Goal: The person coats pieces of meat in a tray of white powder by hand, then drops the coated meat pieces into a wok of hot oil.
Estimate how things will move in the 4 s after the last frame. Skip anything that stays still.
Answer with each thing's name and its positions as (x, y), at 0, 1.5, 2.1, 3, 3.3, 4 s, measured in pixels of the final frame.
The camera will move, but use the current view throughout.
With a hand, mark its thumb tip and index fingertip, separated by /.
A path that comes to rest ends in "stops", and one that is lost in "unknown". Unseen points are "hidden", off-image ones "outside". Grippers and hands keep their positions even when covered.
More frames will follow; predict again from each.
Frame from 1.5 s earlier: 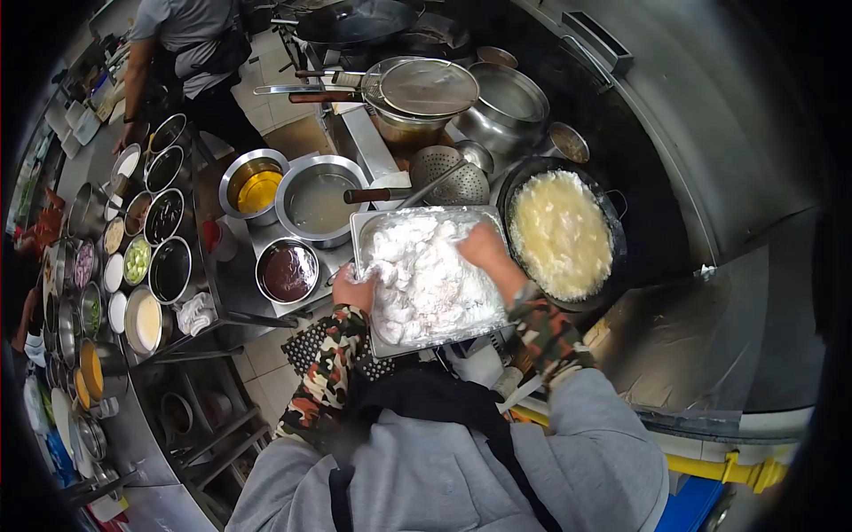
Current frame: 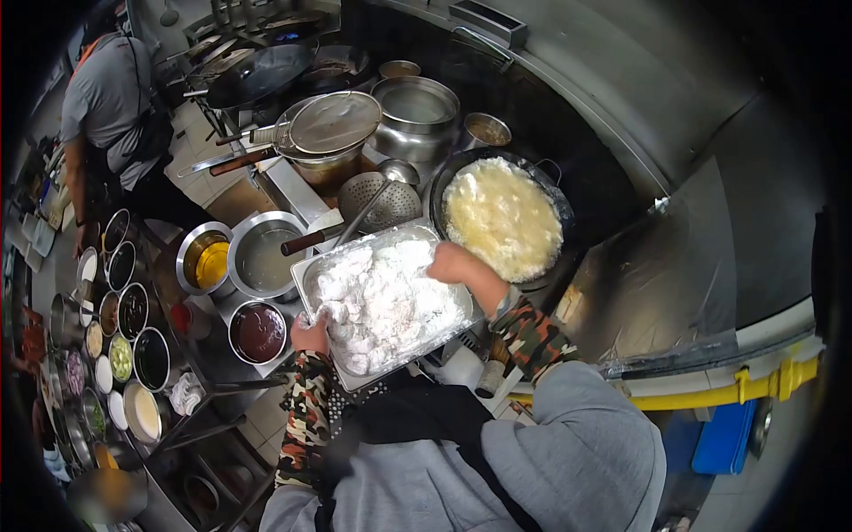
powder-coated meat piece: (423, 263) (426, 264) (428, 250) (408, 265) (400, 271) (420, 272)
left hand: (324, 309)/(317, 307) (325, 311)/(318, 308) (327, 310)/(318, 308) (345, 318)/(323, 312) (325, 310)/(314, 309) (323, 313)/(318, 312)
right hand: (430, 265)/(440, 261) (419, 271)/(415, 255) (425, 242)/(415, 245) (423, 295)/(424, 283) (401, 284)/(395, 264) (423, 263)/(411, 255)

